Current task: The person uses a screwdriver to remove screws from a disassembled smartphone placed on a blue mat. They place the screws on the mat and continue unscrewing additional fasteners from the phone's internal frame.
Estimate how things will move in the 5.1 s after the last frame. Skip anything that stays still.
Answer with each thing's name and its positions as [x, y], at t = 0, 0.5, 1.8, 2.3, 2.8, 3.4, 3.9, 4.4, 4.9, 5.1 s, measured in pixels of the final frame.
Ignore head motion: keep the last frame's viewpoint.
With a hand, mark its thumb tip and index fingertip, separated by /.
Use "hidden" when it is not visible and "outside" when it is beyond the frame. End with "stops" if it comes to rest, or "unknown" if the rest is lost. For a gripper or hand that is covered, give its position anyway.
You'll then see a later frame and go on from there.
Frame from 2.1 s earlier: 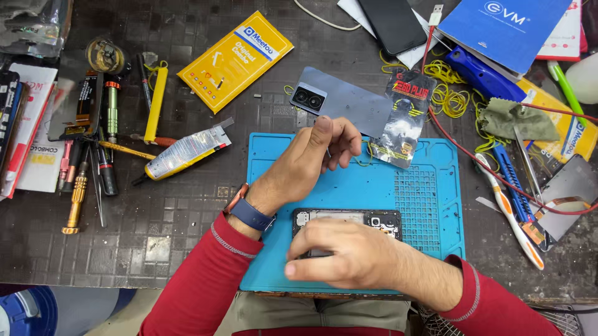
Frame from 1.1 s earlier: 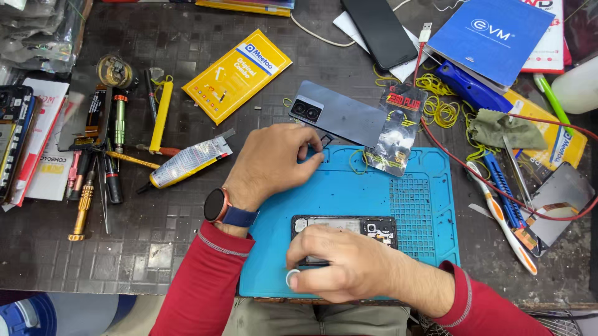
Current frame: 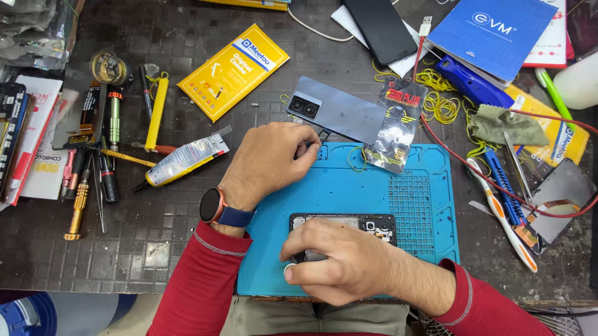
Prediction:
grey precision screwdriver: [295, 265] [293, 266] [370, 212] [422, 157] [419, 159] [372, 195] [296, 247] [290, 255] [300, 266] [297, 270]
left hand: [315, 149]/[314, 147] [319, 152]/[315, 147] [315, 118]/[316, 147] [347, 146]/[346, 179] [348, 148]/[346, 179] [309, 120]/[361, 164] [293, 111]/[344, 150] stops
right hand: [300, 281]/[290, 273] [296, 282]/[283, 282] [338, 224]/[367, 197] [380, 162]/[480, 151] [378, 162]/[470, 147] [354, 206]/[415, 170] [306, 263]/[291, 238] [305, 270]/[283, 255] [305, 287]/[296, 280] [313, 287]/[294, 284]

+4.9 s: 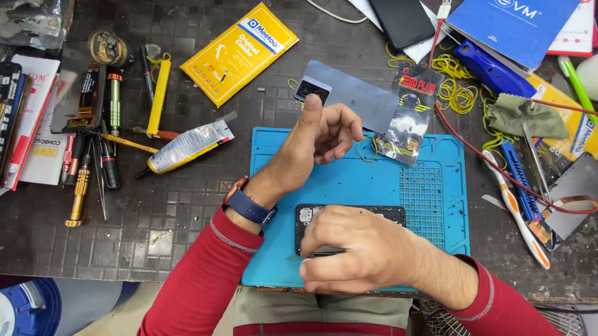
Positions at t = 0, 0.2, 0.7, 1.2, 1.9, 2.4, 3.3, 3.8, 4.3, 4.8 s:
grey precision screwdriver: [308, 259] [305, 263] [305, 261] [304, 266] [302, 261] [301, 263] [294, 261] [350, 229] [463, 150] [453, 148]
left hand: [305, 99]/[355, 140] [308, 96]/[357, 138] [319, 142]/[316, 137] [319, 150]/[319, 143] [319, 138]/[313, 135] [309, 129]/[306, 127] [317, 143]/[314, 138] [306, 102]/[316, 120] [354, 141]/[364, 159] [364, 148]/[369, 168]
right hand: [313, 280]/[304, 274] [321, 280]/[301, 277] [317, 277]/[299, 272] [316, 277]/[294, 275] [308, 276]/[293, 275] [310, 277]/[292, 277] [312, 275]/[287, 276] [339, 233]/[347, 215] [419, 155]/[550, 147] [407, 154]/[528, 137]

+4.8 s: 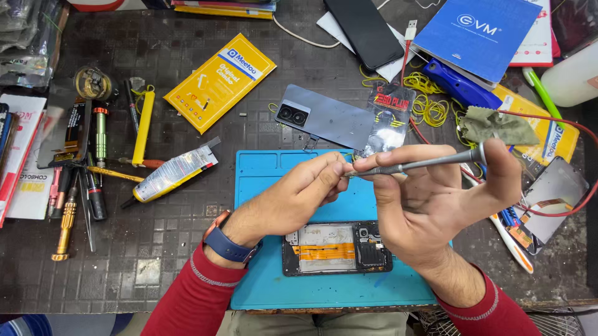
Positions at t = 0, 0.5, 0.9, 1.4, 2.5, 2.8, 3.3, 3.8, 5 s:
grey precision screwdriver: [417, 164] [412, 167] [408, 178] [417, 168] [424, 264] [450, 265] [433, 264] [422, 261] [428, 276]
left hand: [339, 166]/[347, 185] [339, 166]/[340, 190] [340, 170]/[343, 189] [305, 151]/[360, 176] [342, 166]/[347, 185] [342, 167]/[349, 185] [345, 167]/[348, 187] [346, 169]/[348, 187] [306, 153]/[301, 150]
right hand: [378, 171]/[477, 152] [373, 174]/[471, 153] [367, 180]/[450, 167] [378, 174]/[484, 157] [406, 261]/[463, 252] [437, 259]/[492, 255] [419, 259]/[472, 255] [406, 262]/[460, 256] [402, 273]/[451, 275]

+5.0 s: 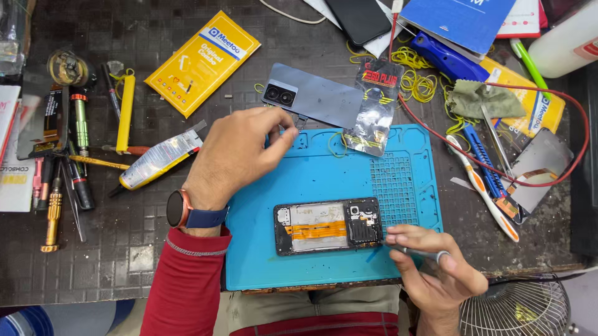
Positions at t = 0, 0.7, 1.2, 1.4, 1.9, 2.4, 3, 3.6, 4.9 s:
grey precision screwdriver: [418, 252] [414, 254] [418, 257] [416, 254] [417, 259] [415, 258] [415, 256] [418, 255] [410, 211]
left hand: [293, 134]/[287, 132] [291, 147]/[292, 142] [301, 127]/[290, 126] [296, 112]/[290, 123] [305, 121]/[308, 147] [316, 134]/[318, 160] [335, 156]/[325, 181] [339, 162]/[331, 186] [349, 178]/[343, 189]
right hand: [392, 250]/[440, 250] [399, 256]/[440, 250] [398, 257]/[449, 259] [403, 256]/[442, 257] [398, 258]/[450, 264] [400, 255]/[440, 262] [400, 254]/[445, 259] [398, 253]/[446, 257] [390, 199]/[451, 225]

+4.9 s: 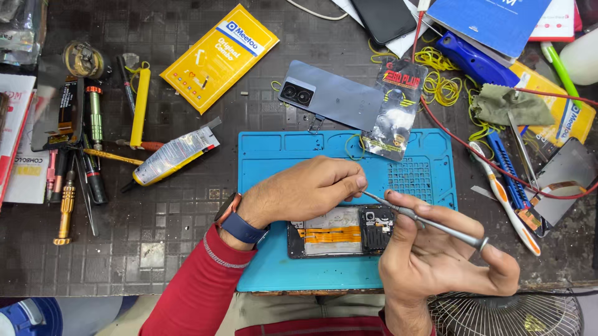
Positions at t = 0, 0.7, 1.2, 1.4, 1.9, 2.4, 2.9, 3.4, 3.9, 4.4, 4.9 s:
grey precision screwdriver: [426, 221] [429, 220] [437, 242] [413, 261] [398, 254] [394, 254] [392, 260] [393, 259] [389, 257] [360, 252] [342, 241]
disassembled smartphone with orange flex cable: [340, 232] [340, 232] [340, 232] [340, 232] [340, 232] [340, 232] [340, 232] [340, 232] [338, 232] [320, 225] [311, 224]
left hand: [363, 183]/[355, 193] [366, 184]/[360, 192] [353, 154]/[368, 188] [353, 154]/[366, 190] [354, 155]/[365, 190] [355, 157]/[366, 190] [359, 204]/[358, 194] [343, 219]/[361, 201] [337, 215]/[356, 203] [324, 211]/[339, 198] [316, 210]/[330, 197]
right hand: [405, 207]/[470, 238] [407, 207]/[479, 236] [413, 236]/[504, 242] [393, 262]/[457, 251] [378, 257]/[422, 250] [376, 256]/[417, 253] [384, 262]/[410, 261] [382, 261]/[414, 255] [375, 262]/[413, 258] [357, 255]/[368, 250] [338, 253]/[337, 234]

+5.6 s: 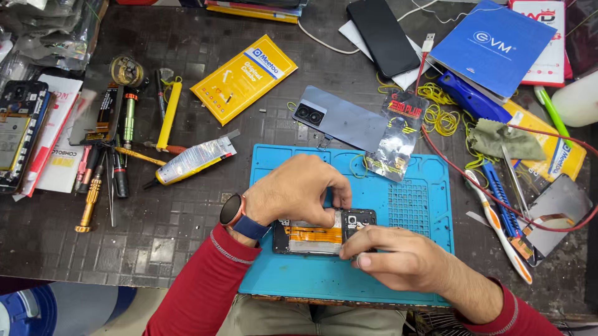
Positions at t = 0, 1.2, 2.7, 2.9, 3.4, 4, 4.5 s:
grey precision screwdriver: [351, 259] [401, 207] [391, 184] [405, 174] [405, 177] [452, 183] [437, 190]
left hand: [329, 218]/[343, 206] [303, 142]/[303, 137] [327, 159]/[320, 159] [327, 160]/[319, 157] [334, 173]/[330, 170] [370, 184]/[356, 205] [372, 190]/[359, 212]
right hand: [356, 266]/[357, 258] [382, 221]/[427, 194] [386, 193]/[407, 138] [397, 183]/[425, 130] [399, 185]/[427, 132] [427, 187]/[508, 159] [411, 196]/[480, 168]

